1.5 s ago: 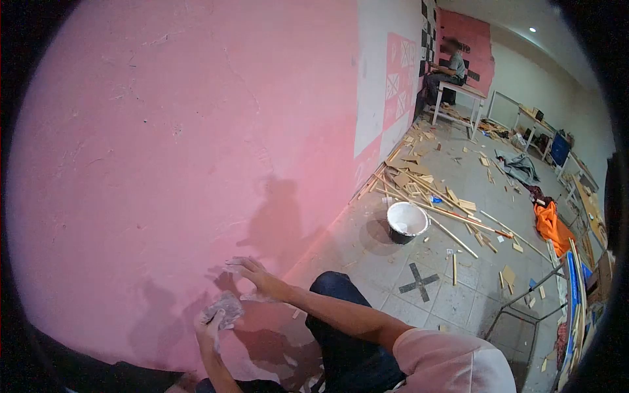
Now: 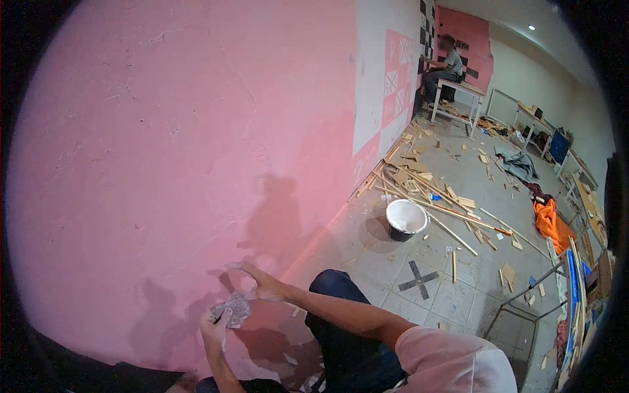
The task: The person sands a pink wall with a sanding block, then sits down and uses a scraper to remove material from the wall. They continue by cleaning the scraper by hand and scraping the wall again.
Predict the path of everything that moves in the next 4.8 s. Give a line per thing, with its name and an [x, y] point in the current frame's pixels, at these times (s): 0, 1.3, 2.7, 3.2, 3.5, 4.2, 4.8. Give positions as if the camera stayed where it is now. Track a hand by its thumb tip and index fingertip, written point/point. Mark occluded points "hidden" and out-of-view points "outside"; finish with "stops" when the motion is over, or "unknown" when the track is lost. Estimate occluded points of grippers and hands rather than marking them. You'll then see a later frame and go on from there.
worn gray piece of sandpaper: [232, 309] [219, 307] [227, 309] [221, 312] [222, 313] stops
left hand: [228, 310]/[230, 304] [216, 308]/[215, 303] [219, 312]/[215, 306] [214, 318]/[209, 310] [216, 318]/[212, 310] [218, 321]/[218, 315] [217, 320]/[217, 316]
right hand: [240, 300]/[228, 265] [245, 270]/[240, 266] [238, 289]/[254, 290] [232, 297]/[240, 290] stops

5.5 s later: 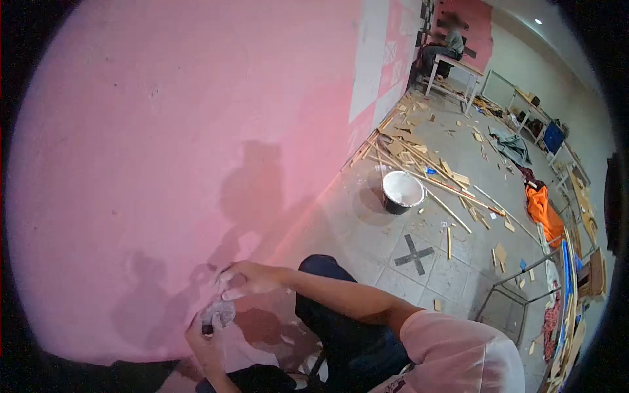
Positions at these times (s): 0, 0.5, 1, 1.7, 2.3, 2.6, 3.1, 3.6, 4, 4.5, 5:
worn gray piece of sandpaper: [219, 314] [219, 309] [226, 317] [228, 319] [229, 324] [227, 322] [222, 312] [224, 311] [232, 319] [226, 316] [227, 315]
left hand: [216, 318]/[210, 313] [217, 316]/[214, 311] [226, 316]/[221, 309] [219, 313]/[222, 314] [231, 322]/[231, 315] [232, 321]/[232, 312] [230, 312]/[224, 308] [229, 310]/[224, 303] [233, 312]/[230, 309] stops
right hand: [228, 296]/[223, 290] [233, 299]/[228, 289] [236, 302]/[233, 297] [234, 307]/[231, 302] [239, 311]/[232, 307] [235, 312]/[229, 308] [231, 307]/[225, 298] [230, 298]/[225, 290] [232, 300]/[210, 289] [231, 305]/[209, 296] [233, 297]/[209, 292]

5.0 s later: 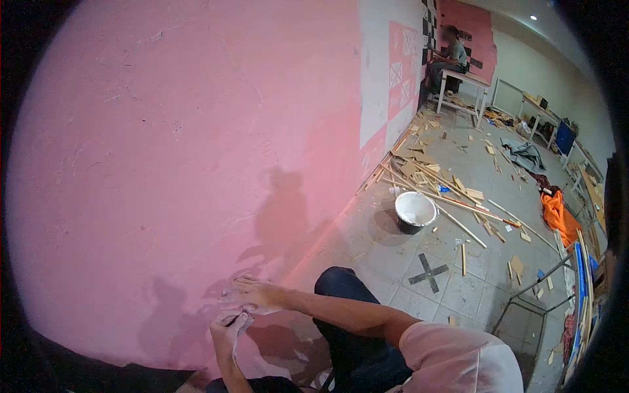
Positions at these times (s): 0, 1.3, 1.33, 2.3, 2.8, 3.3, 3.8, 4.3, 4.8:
worn gray piece of sandpaper: [240, 321] [236, 322] [236, 322] [226, 310] [234, 315] [221, 317] [227, 312] stops
left hand: [244, 317]/[242, 315] [224, 308]/[224, 304] [225, 307]/[225, 303] [225, 309]/[202, 298] [241, 314]/[226, 302] [220, 312]/[220, 309] [224, 307]/[221, 304] stops
right hand: [246, 307]/[225, 300] [236, 296]/[224, 273] [235, 297]/[223, 274] [240, 290]/[227, 273] [231, 296]/[223, 281] [229, 295]/[221, 283] [235, 298]/[224, 287] stops

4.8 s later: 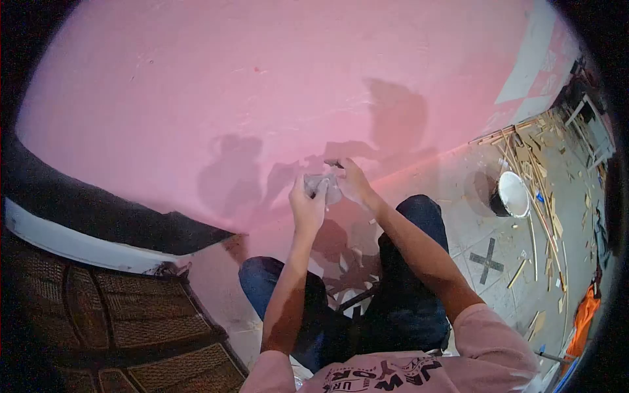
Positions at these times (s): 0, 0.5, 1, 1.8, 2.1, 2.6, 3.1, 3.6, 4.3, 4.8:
worn gray piece of sandpaper: [322, 187] [316, 185] [308, 183] [321, 183] [301, 179] [289, 179] [302, 181] [307, 183] [313, 184] [316, 184]
left hand: [322, 182]/[318, 177] [313, 181]/[311, 177] [310, 181]/[306, 173] [322, 177]/[315, 174] [306, 173]/[301, 170] [296, 176]/[290, 171] [305, 179]/[298, 172] [310, 181]/[304, 175] [316, 183]/[312, 176] [317, 184]/[315, 177]
right hand: [331, 178]/[326, 160] [327, 183]/[323, 159] [329, 184]/[332, 135] [333, 163]/[345, 133] [330, 173]/[340, 129] [344, 165]/[339, 147] [335, 162]/[352, 164] [336, 164]/[348, 156] [341, 157]/[337, 154] [341, 159]/[344, 147]

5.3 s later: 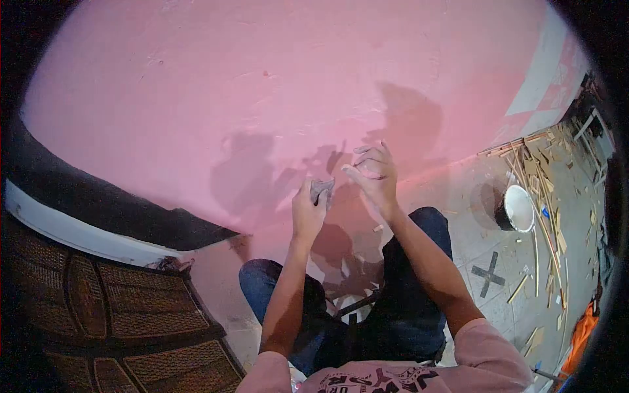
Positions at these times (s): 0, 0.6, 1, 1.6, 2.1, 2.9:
worn gray piece of sandpaper: [322, 192] [323, 191] [317, 193] [311, 202] stops
left hand: [325, 191]/[320, 185] [327, 189]/[321, 183] [321, 190]/[312, 184] [315, 196]/[306, 188] stops
right hand: [345, 168]/[354, 170] [347, 168]/[357, 170] [345, 171]/[355, 169] [337, 183]/[350, 185] [329, 190]/[341, 188] [327, 190]/[336, 186]

